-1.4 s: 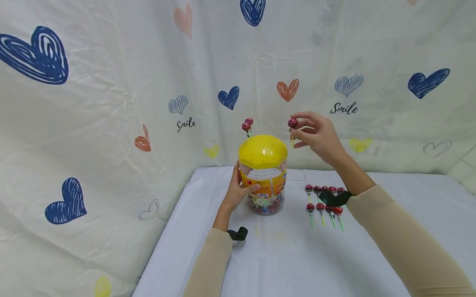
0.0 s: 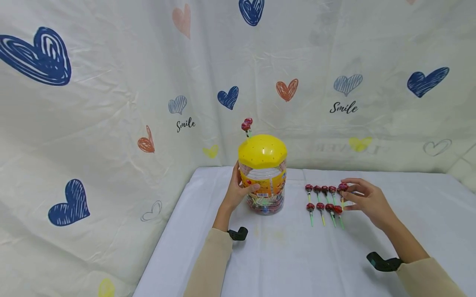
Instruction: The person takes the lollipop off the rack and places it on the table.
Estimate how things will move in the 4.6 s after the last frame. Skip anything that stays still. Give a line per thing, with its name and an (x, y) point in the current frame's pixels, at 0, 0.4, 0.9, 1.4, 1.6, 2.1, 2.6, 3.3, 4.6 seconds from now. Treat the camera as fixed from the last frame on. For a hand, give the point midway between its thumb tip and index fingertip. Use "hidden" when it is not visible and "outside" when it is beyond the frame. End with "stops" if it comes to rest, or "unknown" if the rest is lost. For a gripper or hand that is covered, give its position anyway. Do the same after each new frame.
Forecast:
red lollipop with yellow stick: (343, 191) (349, 202) (348, 210) stops
red lollipop with yellow stick: (246, 130) (246, 130) (246, 130) (246, 130) (246, 130) (246, 130) (246, 130) (246, 130) (266, 124)
right hand: (348, 187) (352, 200) (353, 209) (353, 211) (354, 211) (340, 181) (292, 141) (255, 127) (273, 122)

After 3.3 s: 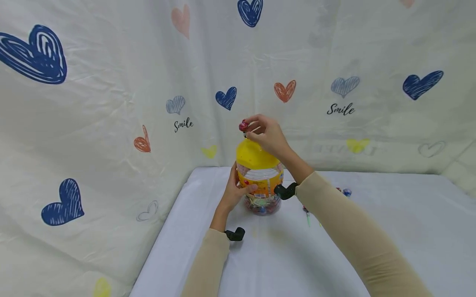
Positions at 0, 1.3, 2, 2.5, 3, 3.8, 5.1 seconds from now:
red lollipop with yellow stick: (244, 130) (264, 124) (294, 154) (322, 175) (343, 178) (355, 201) (351, 214)
right hand: (253, 128) (270, 122) (300, 151) (329, 173) (349, 177) (361, 200) (360, 212)

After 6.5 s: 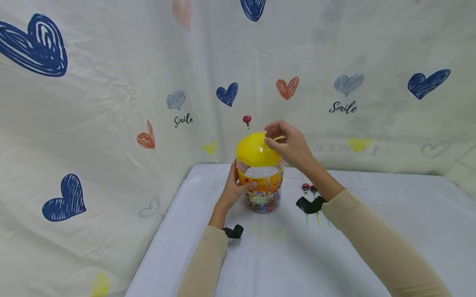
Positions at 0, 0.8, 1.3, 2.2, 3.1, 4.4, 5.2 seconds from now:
red lollipop with green stick: (247, 122) (248, 123) (253, 111) (290, 124) (325, 145) (352, 177) (360, 193)
right hand: (273, 135) (256, 120) (259, 109) (294, 121) (330, 143) (357, 176) (364, 190)

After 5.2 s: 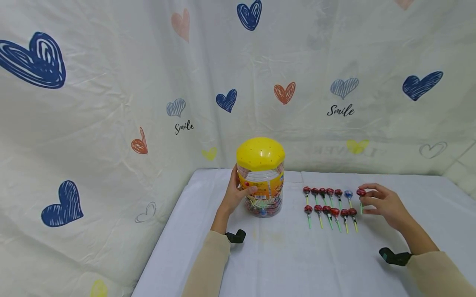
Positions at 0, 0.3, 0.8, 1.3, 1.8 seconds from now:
red lollipop with green stick: (361, 196) (361, 201) (359, 204) stops
right hand: (364, 193) (364, 199) (365, 202) stops

